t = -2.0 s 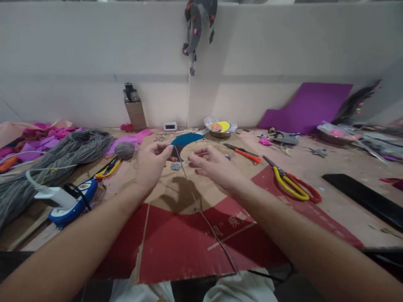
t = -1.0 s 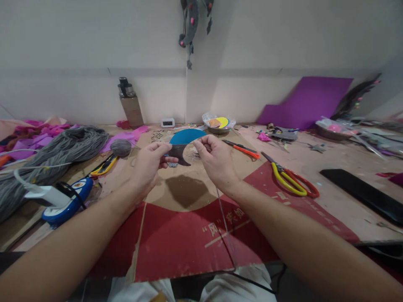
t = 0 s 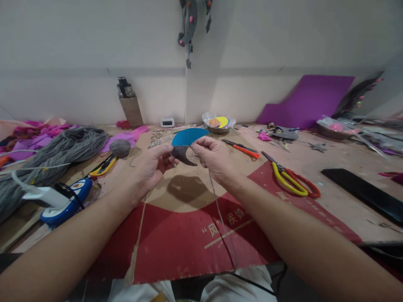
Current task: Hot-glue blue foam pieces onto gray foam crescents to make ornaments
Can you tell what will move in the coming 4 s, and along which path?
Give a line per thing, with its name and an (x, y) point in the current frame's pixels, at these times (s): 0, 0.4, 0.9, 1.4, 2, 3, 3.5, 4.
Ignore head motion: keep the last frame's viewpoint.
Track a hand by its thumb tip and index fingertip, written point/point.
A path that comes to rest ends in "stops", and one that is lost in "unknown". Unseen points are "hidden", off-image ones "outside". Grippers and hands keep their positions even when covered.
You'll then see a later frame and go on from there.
left hand: (174, 147)/(173, 148) (173, 148)/(171, 148) (174, 147)/(171, 149) (177, 149)/(177, 149) (181, 152)/(178, 154) (178, 150)/(173, 154) (181, 153)/(180, 152) (180, 150)/(181, 152)
right hand: (190, 143)/(193, 149) (187, 147)/(190, 151) (189, 146)/(192, 149) (192, 144)/(196, 147) (187, 150)/(191, 153) (183, 151)/(188, 152) (187, 149)/(192, 153) (193, 148)/(195, 150)

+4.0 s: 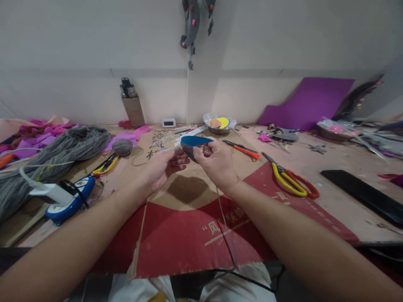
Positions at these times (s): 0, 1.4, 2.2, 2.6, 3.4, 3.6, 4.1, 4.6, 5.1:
blue foam crescent partly wrapped in gray yarn: (190, 145) (197, 139) (197, 136) (196, 136) (195, 139) (191, 140) (194, 140) (181, 156) (183, 146)
gray yarn strand: (220, 205) (219, 202) (226, 203) (226, 203) (222, 200) (219, 200) (225, 205) (227, 213) (228, 216)
left hand: (182, 149)/(183, 152) (186, 158)/(182, 166) (181, 152)/(169, 155) (181, 153)/(173, 153) (187, 152)/(185, 153) (190, 156)/(185, 161) (180, 146)/(180, 157) (173, 137)/(173, 155) (187, 152)/(182, 155)
right hand: (194, 148)/(197, 150) (204, 138)/(215, 145) (205, 137)/(212, 142) (204, 137)/(211, 143) (203, 139)/(211, 145) (200, 141)/(208, 147) (199, 144)/(199, 146) (189, 161)/(188, 162) (190, 159)/(187, 158)

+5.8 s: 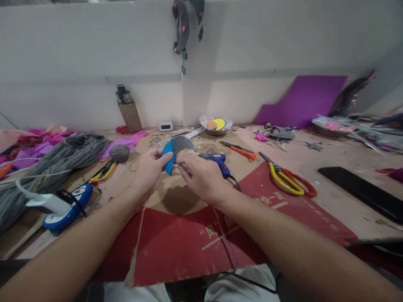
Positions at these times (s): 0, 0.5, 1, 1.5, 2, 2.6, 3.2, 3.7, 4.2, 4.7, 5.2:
blue foam crescent partly wrapped in gray yarn: (176, 146) (175, 145) (180, 145) (180, 149) (183, 151) (182, 151) (178, 145) (171, 141) (168, 144) (182, 152) (187, 154)
gray yarn strand: (219, 221) (222, 226) (203, 209) (203, 209) (203, 209) (203, 209) (203, 209) (203, 209) (205, 208) (201, 212) (201, 212)
left hand: (175, 154)/(170, 156) (173, 152)/(168, 154) (175, 152)/(168, 155) (179, 155)/(172, 157) (181, 160)/(178, 158) (181, 160)/(176, 158) (174, 155)/(169, 153) (169, 151)/(166, 149) (166, 150)/(160, 148) (179, 158)/(174, 154) (182, 160)/(180, 152)
right hand: (181, 167)/(177, 166) (175, 174)/(173, 173) (198, 137)/(197, 141) (189, 147)/(190, 149) (190, 148)/(192, 153) (188, 149)/(190, 152) (198, 135)/(194, 150) (195, 141)/(192, 153) (174, 174)/(177, 181) (193, 143)/(194, 144) (190, 143)/(192, 152)

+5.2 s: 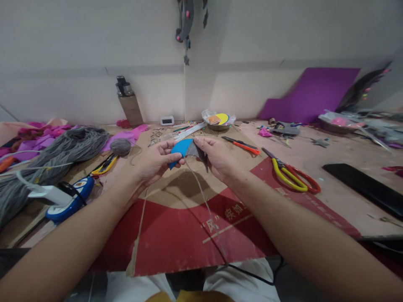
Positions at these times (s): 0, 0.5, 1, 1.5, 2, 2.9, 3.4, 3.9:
blue foam crescent partly wrapped in gray yarn: (188, 148) (178, 142) (170, 140) (168, 141) (168, 142) stops
blue hot glue gun: (220, 154) (220, 154) (214, 156) (222, 132) (191, 145) (189, 149) (189, 151) (191, 148)
left hand: (183, 154)/(181, 146) (175, 151)/(171, 149) (168, 148)/(165, 146) (167, 148)/(162, 147) (169, 150)/(164, 148) (170, 152)/(167, 149) stops
right hand: (192, 136)/(194, 146) (203, 132)/(204, 138) (219, 162)/(226, 159) (220, 145)/(221, 138) (198, 157)/(196, 148) (195, 160)/(194, 147) stops

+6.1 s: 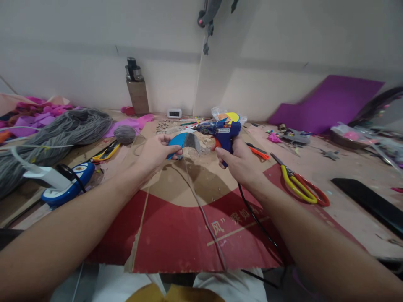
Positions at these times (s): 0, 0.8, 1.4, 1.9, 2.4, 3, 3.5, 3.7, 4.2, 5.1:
blue foam crescent partly wrapped in gray yarn: (186, 140) (182, 133) (181, 133) (184, 136) (184, 138) (187, 145) (192, 146) (194, 146) (194, 146) (197, 149)
blue hot glue gun: (222, 134) (227, 153) hidden hidden hidden hidden hidden hidden hidden hidden
gray yarn strand: (202, 210) (204, 210) (216, 205) (224, 202) (218, 203) (228, 208) (229, 208) stops
left hand: (184, 147)/(178, 144) (180, 141)/(175, 138) (179, 142)/(174, 137) (179, 144)/(174, 141) (181, 144)/(174, 140) (187, 151)/(183, 147) (192, 155)/(192, 153) (192, 154)/(194, 153) (190, 157)/(190, 158) (189, 159)/(187, 161)
right hand: (218, 145)/(219, 140) (183, 164)/(190, 156) (188, 129)/(186, 131) (193, 144)/(190, 145) (197, 146)/(195, 150) (194, 141)/(192, 143) (200, 139)/(199, 142) (201, 137)/(202, 141) (200, 138)/(199, 141) (204, 137)/(206, 141)

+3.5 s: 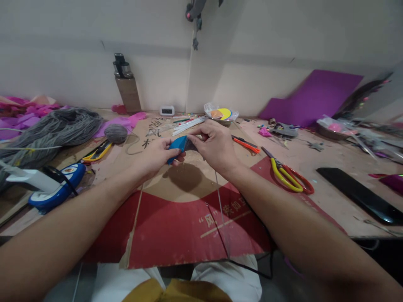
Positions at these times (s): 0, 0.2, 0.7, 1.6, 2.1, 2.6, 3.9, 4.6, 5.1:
blue foam crescent partly wrapped in gray yarn: (183, 143) (185, 143) (185, 143) (188, 146) (189, 146) stops
left hand: (183, 152)/(184, 150) (183, 151)/(186, 150) (182, 155)/(182, 156) (181, 156)/(178, 158) (181, 156)/(178, 157) (182, 154)/(180, 156) (187, 152)/(185, 139) (189, 153)/(182, 138) (191, 154)/(188, 139)
right hand: (191, 136)/(190, 139) (191, 134)/(192, 138) (190, 135)/(190, 138) (194, 134)/(197, 138) (194, 133)/(197, 138) (194, 133)/(198, 138) (196, 132)/(204, 136) stops

